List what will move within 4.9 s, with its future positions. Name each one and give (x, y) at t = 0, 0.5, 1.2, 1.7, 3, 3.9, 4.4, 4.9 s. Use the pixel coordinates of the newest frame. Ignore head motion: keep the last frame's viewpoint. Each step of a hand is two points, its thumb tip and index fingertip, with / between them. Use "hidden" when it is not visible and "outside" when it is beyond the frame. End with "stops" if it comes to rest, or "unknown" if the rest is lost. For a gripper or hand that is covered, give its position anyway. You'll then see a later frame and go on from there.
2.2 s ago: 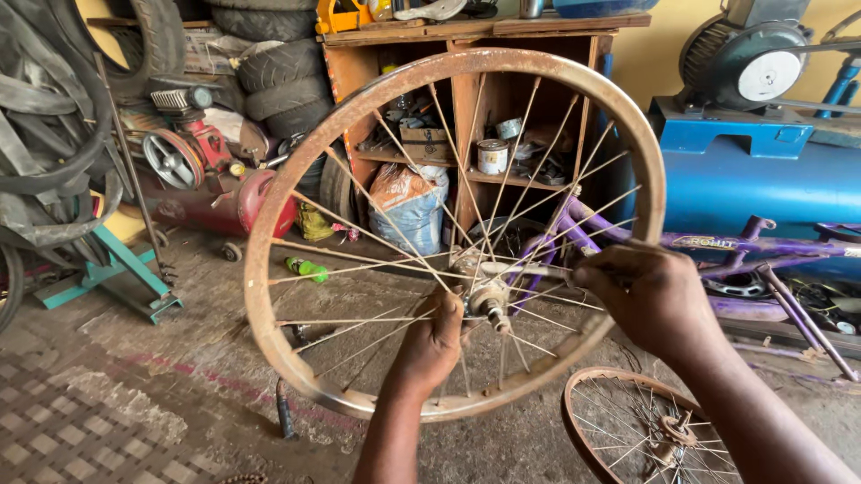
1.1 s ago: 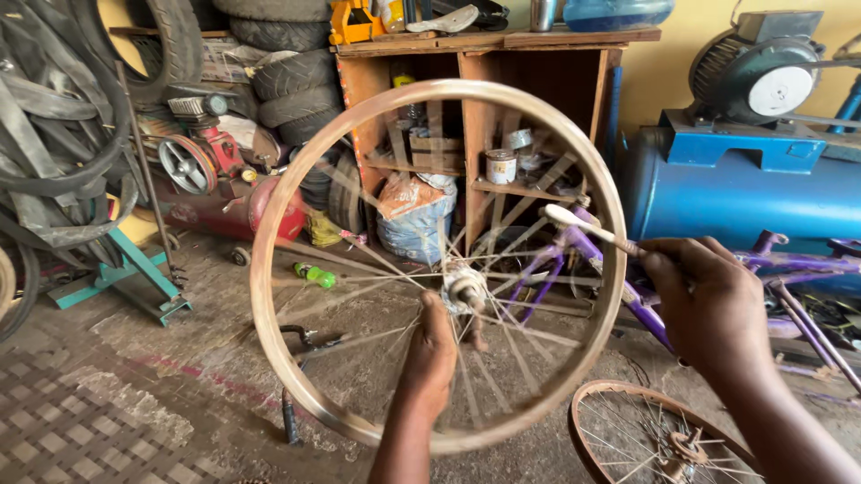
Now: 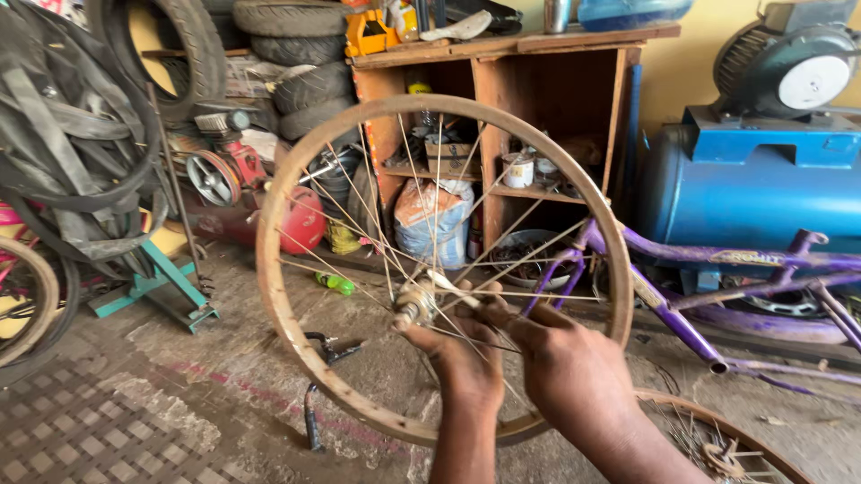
rusty chrome front bicycle wheel: (441, 272) (440, 251) (452, 261) (456, 262) (141, 439) outside hidden hidden
rusty rear bicycle wheel with sprocket: (713, 458) (713, 458) (713, 458) (713, 458) (713, 458) (667, 454) (656, 452) (662, 398)
white toothbrush: (476, 304) (498, 305) (481, 311) (486, 305) (500, 269) (624, 382) (679, 432) (664, 414)
left hand: (396, 326)/(467, 286) (393, 308)/(464, 273) (398, 318)/(469, 293) (407, 316)/(448, 287) (179, 419)/(199, 432) outside unknown
right hand: (536, 342)/(500, 320) (530, 362)/(521, 308) (506, 359)/(507, 358) (508, 347)/(491, 307) (533, 395)/(524, 374) (424, 439)/(430, 440) (678, 449)/(692, 463) (662, 433)/(667, 446)

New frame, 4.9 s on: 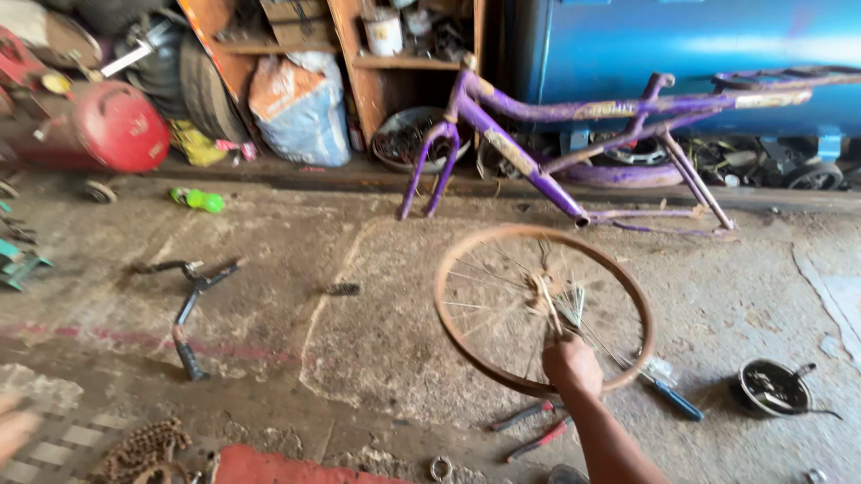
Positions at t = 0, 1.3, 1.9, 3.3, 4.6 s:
rusty rear bicycle wheel with sprocket: (543, 309) (308, 277) (165, 324) (238, 345) (188, 362)
white toothbrush: (553, 312) (473, 228) (476, 248) (430, 246) (426, 274)
left hand: (125, 436)/(104, 419) (386, 262)/(337, 232) (336, 272)/(285, 229) (361, 275)/(328, 238) (347, 287)/(302, 222)
right hand: (550, 331)/(556, 339) (493, 250)/(504, 256) (503, 298)/(501, 259) (446, 281)/(440, 276) (458, 309)/(445, 283)

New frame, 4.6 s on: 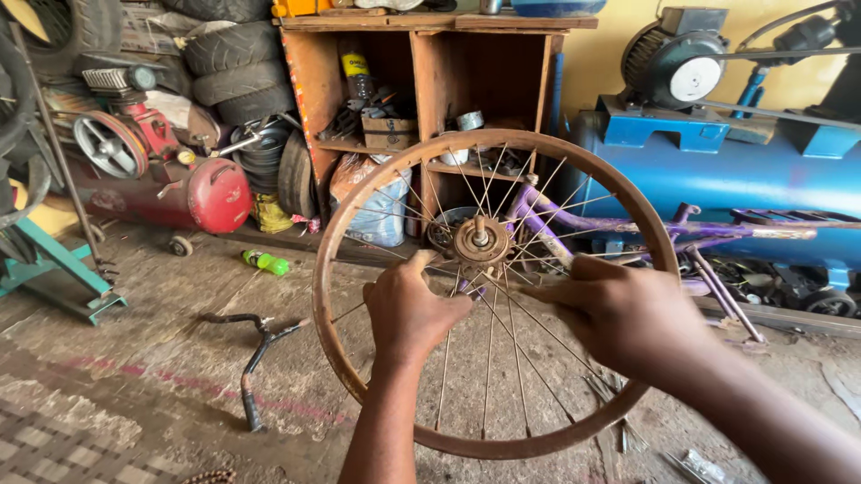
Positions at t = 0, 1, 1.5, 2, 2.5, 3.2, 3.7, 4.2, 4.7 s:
rusty rear bicycle wheel with sprocket: (491, 285) (458, 270) (461, 251) (528, 237) (454, 245) (397, 279) (406, 280) (401, 288) (414, 292)
white toothbrush: (538, 289) (566, 260) (583, 253) (615, 167) (721, 187) (547, 286) (474, 287) (455, 300) (445, 288)
left hand: (462, 304)/(428, 256) (460, 286)/(406, 258) (458, 260)/(433, 258) (396, 299)/(413, 324) (371, 262)/(438, 216) (359, 259)/(380, 241) (366, 263)/(387, 246) (366, 262)/(391, 245) (367, 258)/(394, 238)
right hand: (563, 311)/(549, 297) (592, 288)/(591, 272) (586, 288)/(580, 291) (600, 217)/(605, 221) (672, 208)/(650, 218) (601, 321)/(589, 285) (482, 307)/(474, 286) (468, 318)/(458, 296) (465, 310)/(458, 296)

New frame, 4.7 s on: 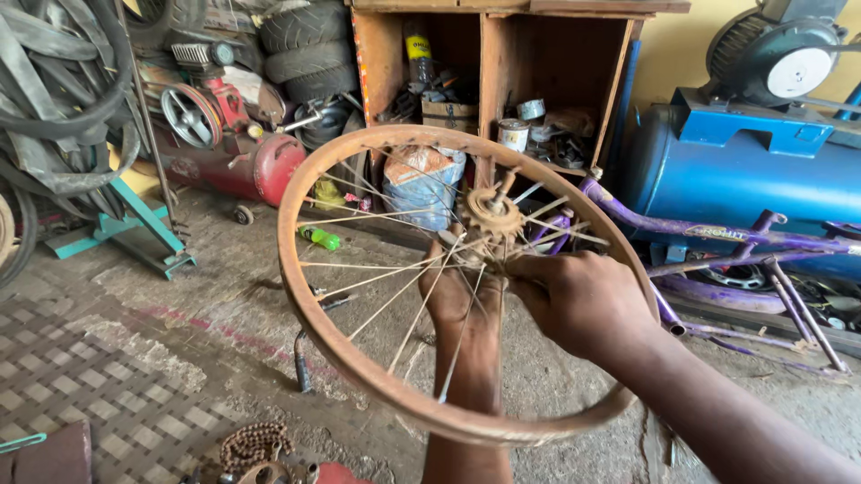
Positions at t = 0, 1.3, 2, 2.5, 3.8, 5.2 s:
rusty rear bicycle wheel with sprocket: (471, 274) (463, 273) (466, 272) (445, 259) (448, 266) (438, 260)
white toothbrush: (506, 272) (520, 292) (504, 269) (603, 259) (476, 269) (473, 273)
left hand: (428, 236)/(455, 219) (426, 248)/(454, 231) (419, 246)/(449, 229) (409, 257)/(425, 229) (426, 286)/(448, 263) (412, 251)/(423, 224)
right hand: (525, 295)/(517, 281) (529, 310)/(520, 291) (525, 293)/(512, 277) (638, 261)/(644, 249) (498, 299)/(485, 277) (501, 295)/(497, 297)

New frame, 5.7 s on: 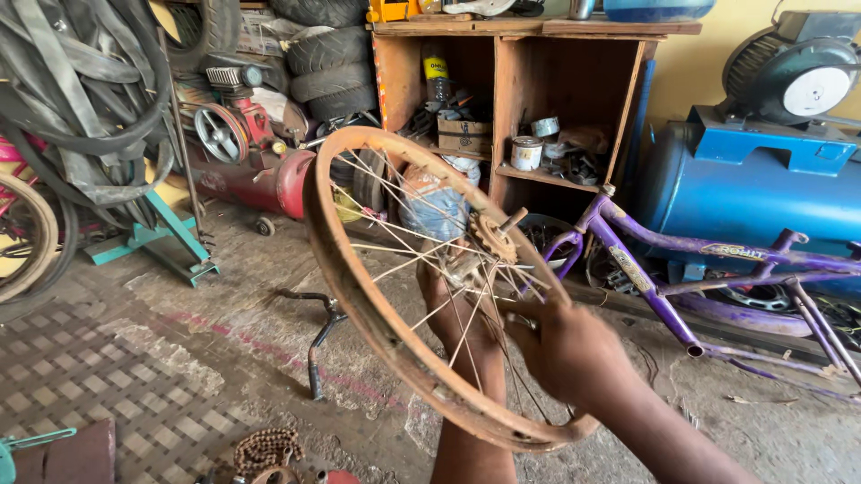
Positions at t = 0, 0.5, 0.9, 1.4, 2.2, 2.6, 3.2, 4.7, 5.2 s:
rusty rear bicycle wheel with sprocket: (455, 280) (500, 266) (506, 288) (577, 220) (519, 231) (580, 212) (533, 264) stops
white toothbrush: (511, 315) (665, 208) (680, 270) (833, 219) (762, 262) (827, 239) (766, 215) (610, 283) (611, 283)
left hand: (425, 267)/(429, 237) (440, 264)/(447, 243) (460, 249)/(483, 264) (389, 237)/(408, 240) (447, 244)/(520, 224) (426, 246)/(406, 232) (513, 286)/(484, 272) (525, 327)/(513, 282) (533, 330)/(514, 282)
right hand: (512, 323)/(509, 312) (669, 261)/(667, 270) (621, 291)/(643, 293) (718, 239)/(753, 219) (703, 266)/(700, 262) (739, 239)/(753, 224) (725, 262)/(714, 251) (626, 288)/(620, 281) (612, 292)/(611, 283)

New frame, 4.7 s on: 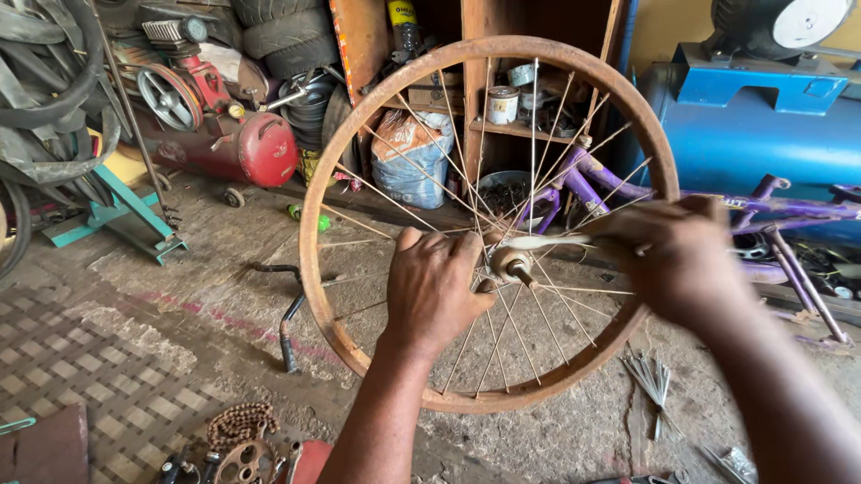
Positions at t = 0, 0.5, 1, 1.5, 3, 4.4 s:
rusty rear bicycle wheel with sprocket: (490, 231) (491, 224) (490, 217) (478, 206) (736, 234) (514, 221)
white toothbrush: (572, 241) (572, 241) (539, 238) (518, 217) (822, 258) (583, 230)
left hand: (487, 290)/(472, 244) (494, 293)/(473, 244) (483, 279)/(461, 245) (501, 255)/(456, 239) (783, 269)/(743, 268) (552, 228)/(503, 220)
right hand: (588, 245)/(583, 237) (574, 250)/(572, 240) (573, 245)/(574, 241) (544, 259)/(527, 229) (852, 294)/(830, 263) (589, 257)/(575, 223)

